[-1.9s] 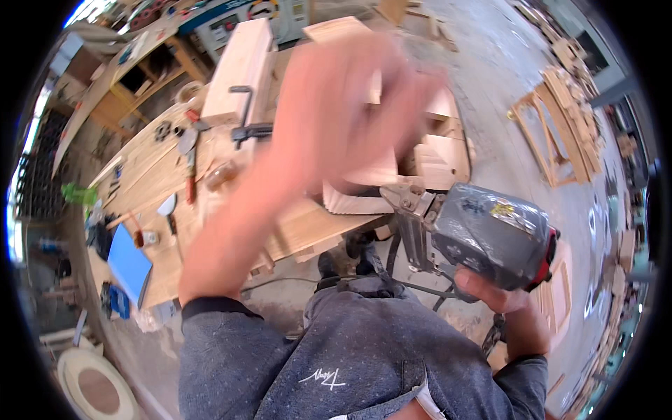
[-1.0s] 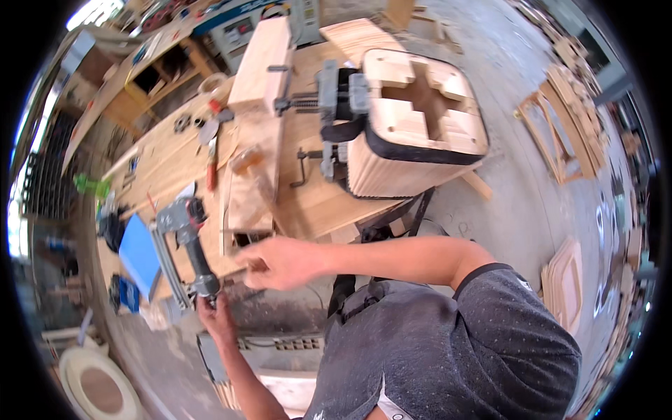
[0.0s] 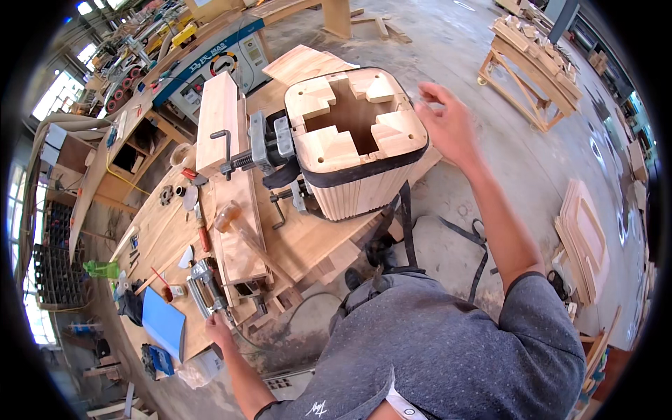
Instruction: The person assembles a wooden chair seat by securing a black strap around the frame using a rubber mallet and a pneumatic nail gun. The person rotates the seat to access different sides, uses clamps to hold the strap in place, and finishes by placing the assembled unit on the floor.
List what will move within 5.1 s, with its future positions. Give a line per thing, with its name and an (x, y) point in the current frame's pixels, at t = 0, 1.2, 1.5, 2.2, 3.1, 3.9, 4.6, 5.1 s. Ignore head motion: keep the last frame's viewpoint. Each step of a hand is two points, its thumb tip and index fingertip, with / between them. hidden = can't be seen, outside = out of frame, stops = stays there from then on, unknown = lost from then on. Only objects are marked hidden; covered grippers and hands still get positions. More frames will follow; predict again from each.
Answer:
fluted wooden assembly with black strap clamps: (354, 139) (382, 141) (403, 142) (336, 224) (317, 219) (330, 180) stops
left hand: (216, 311)/(217, 311) (301, 198)/(312, 193) (298, 171)/(322, 163) (227, 321)/(233, 302) (230, 265)/(211, 252) (262, 140)/(240, 163) (243, 224)/(223, 218) (221, 311)/(208, 314)
right hand: (418, 106)/(422, 85) (452, 100)/(452, 94) (481, 121)/(479, 120) (373, 181)/(363, 195) (364, 152)/(357, 165) (400, 146)/(386, 142) (418, 101)/(410, 105) (403, 95)/(403, 108)

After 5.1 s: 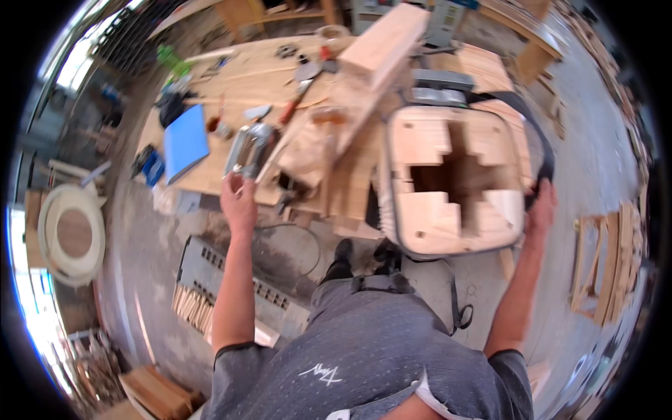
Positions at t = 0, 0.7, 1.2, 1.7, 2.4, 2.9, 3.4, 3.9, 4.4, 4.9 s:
gray and red pneumatic nail gun: (251, 150) (257, 145) (230, 150) (438, 225) (580, 295) (497, 301) (468, 280) (469, 290) (464, 296) (469, 310)
left hand: (248, 181)/(235, 173) (264, 166)/(255, 157) (231, 183)/(225, 173) (378, 301)/(372, 261) (405, 123)/(404, 105) (412, 122)/(412, 107) stops
right hand: (542, 181)/(532, 187) (543, 231)/(542, 223) (372, 295)/(366, 258) (383, 274)/(367, 260) (575, 327)/(579, 287) (479, 340)/(496, 314) (454, 339)/(469, 307) (452, 359)/(460, 331) (452, 361)/(459, 334) (456, 369)/(456, 344)

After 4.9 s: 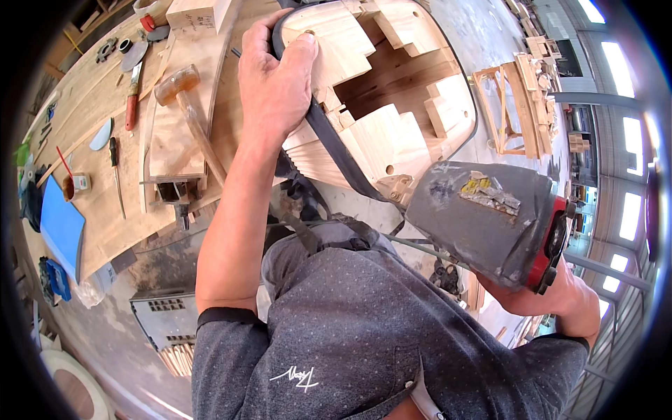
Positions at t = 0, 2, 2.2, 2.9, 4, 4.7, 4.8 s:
gray and red pneumatic nail gun: (480, 226) (533, 92) (544, 74) (481, 15) (474, 3) (482, 15) (483, 16)
fluted wooden assembly with black strap clamps: (373, 97) (372, 88) (384, 80) (399, 75) (406, 67) stops
left hand: (305, 36)/(295, 15) (313, 60)/(288, 25) (321, 64)/(287, 13) (349, 58)/outside (343, 63)/outside (335, 65)/outside (337, 66)/outside
right hand: (489, 281)/(476, 259) (538, 127)/(532, 115) (544, 93)/(541, 95) (493, 35)/(491, 31) (502, 29)/(496, 28) (508, 42)/(495, 35) (509, 42)/(491, 30)

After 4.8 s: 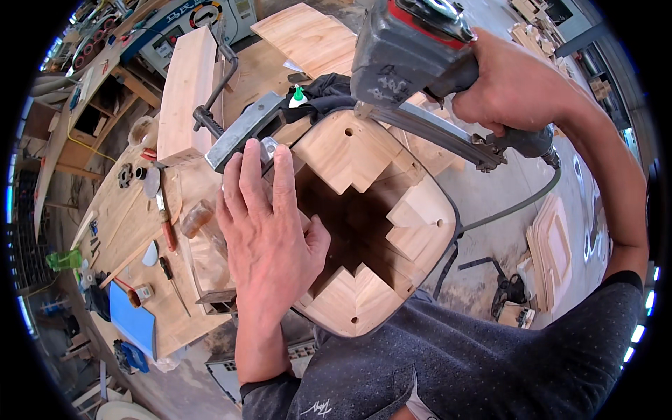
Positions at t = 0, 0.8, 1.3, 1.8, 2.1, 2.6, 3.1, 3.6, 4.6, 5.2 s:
gray and red pneumatic nail gun: (428, 79) (477, 124) (522, 201) (520, 202) (520, 203) (518, 212) (516, 231) (513, 234) (483, 280) (317, 250)
fluted wooden assembly with black strap clamps: (352, 218) (353, 225) (357, 225) (358, 224) (358, 224) (358, 227) (358, 228) (358, 229) (334, 242) (326, 254)
left hand: (296, 223)/(282, 146) (293, 216)/(278, 148) stops
right hand: (470, 108)/(448, 89) (499, 164)/(491, 148) (530, 243)/(521, 204) (525, 243)/(527, 218) (529, 246)/(525, 216) (527, 257)/(522, 228) (521, 275)/(522, 247) (518, 283)/(522, 246) (492, 315)/(500, 275) (365, 299)/(399, 286)

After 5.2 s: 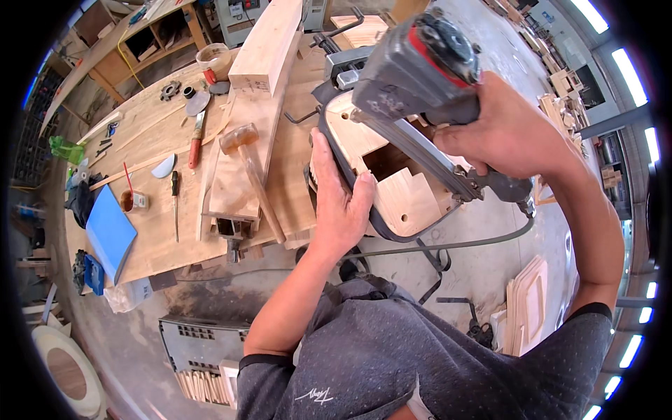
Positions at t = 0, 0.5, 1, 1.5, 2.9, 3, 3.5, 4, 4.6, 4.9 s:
gray and red pneumatic nail gun: (430, 100) (349, 87) (354, 87) (333, 81) (352, 54) (351, 55) (357, 81) (413, 320) (167, 313) (115, 271)
left hand: (365, 176)/(319, 133) (362, 178)/(320, 132) (363, 180)/(321, 133) (363, 177)/(320, 132) (371, 182)/(321, 136) (370, 182)/(320, 135) (369, 176)/(323, 133) (409, 329)/(398, 298) (201, 335)/(186, 315) (140, 306)/(126, 290)
right hand: (453, 137)/(469, 146) (425, 132)/(420, 124) (429, 130)/(425, 113) (421, 121)/(407, 109) (427, 98)/(426, 97) (427, 97)/(423, 96) (440, 126)/(445, 127) (471, 246)/(452, 189) (247, 328)/(234, 301) (246, 363)/(198, 332)

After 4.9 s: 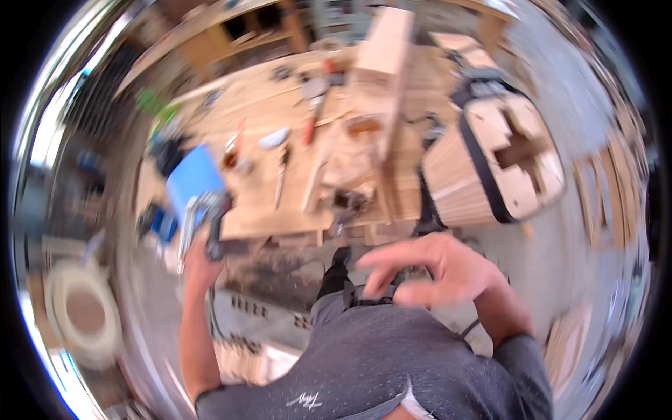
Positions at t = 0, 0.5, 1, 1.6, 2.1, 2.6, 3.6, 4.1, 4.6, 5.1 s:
gray and red pneumatic nail gun: (208, 217) (197, 184) (196, 183) (237, 197) (237, 197) (237, 197) (237, 197) hidden hidden hidden
fluted wooden assembly with black strap clamps: (494, 160) (494, 160) (494, 160) (494, 160) (508, 169) (498, 178) (484, 155) (482, 166) (484, 164) (501, 179)
left hand: (221, 259)/(211, 241) (205, 211)/(198, 203) (192, 205)/(188, 204) (309, 186)/(308, 185) (504, 206)/(517, 168) (499, 197)/(521, 157) (457, 109)/(431, 92) (444, 98)/(422, 98) (437, 102)/(411, 91) (469, 130)/(429, 115)
right hand: (399, 297)/(359, 260) (254, 345)/(175, 294) (482, 260)/(465, 278) (546, 293)/(528, 308) (532, 339)/(519, 347) (518, 323)/(507, 326) (546, 197)/(552, 176) (538, 210)/(550, 177) (546, 215)/(550, 181) (552, 222)/(554, 205)

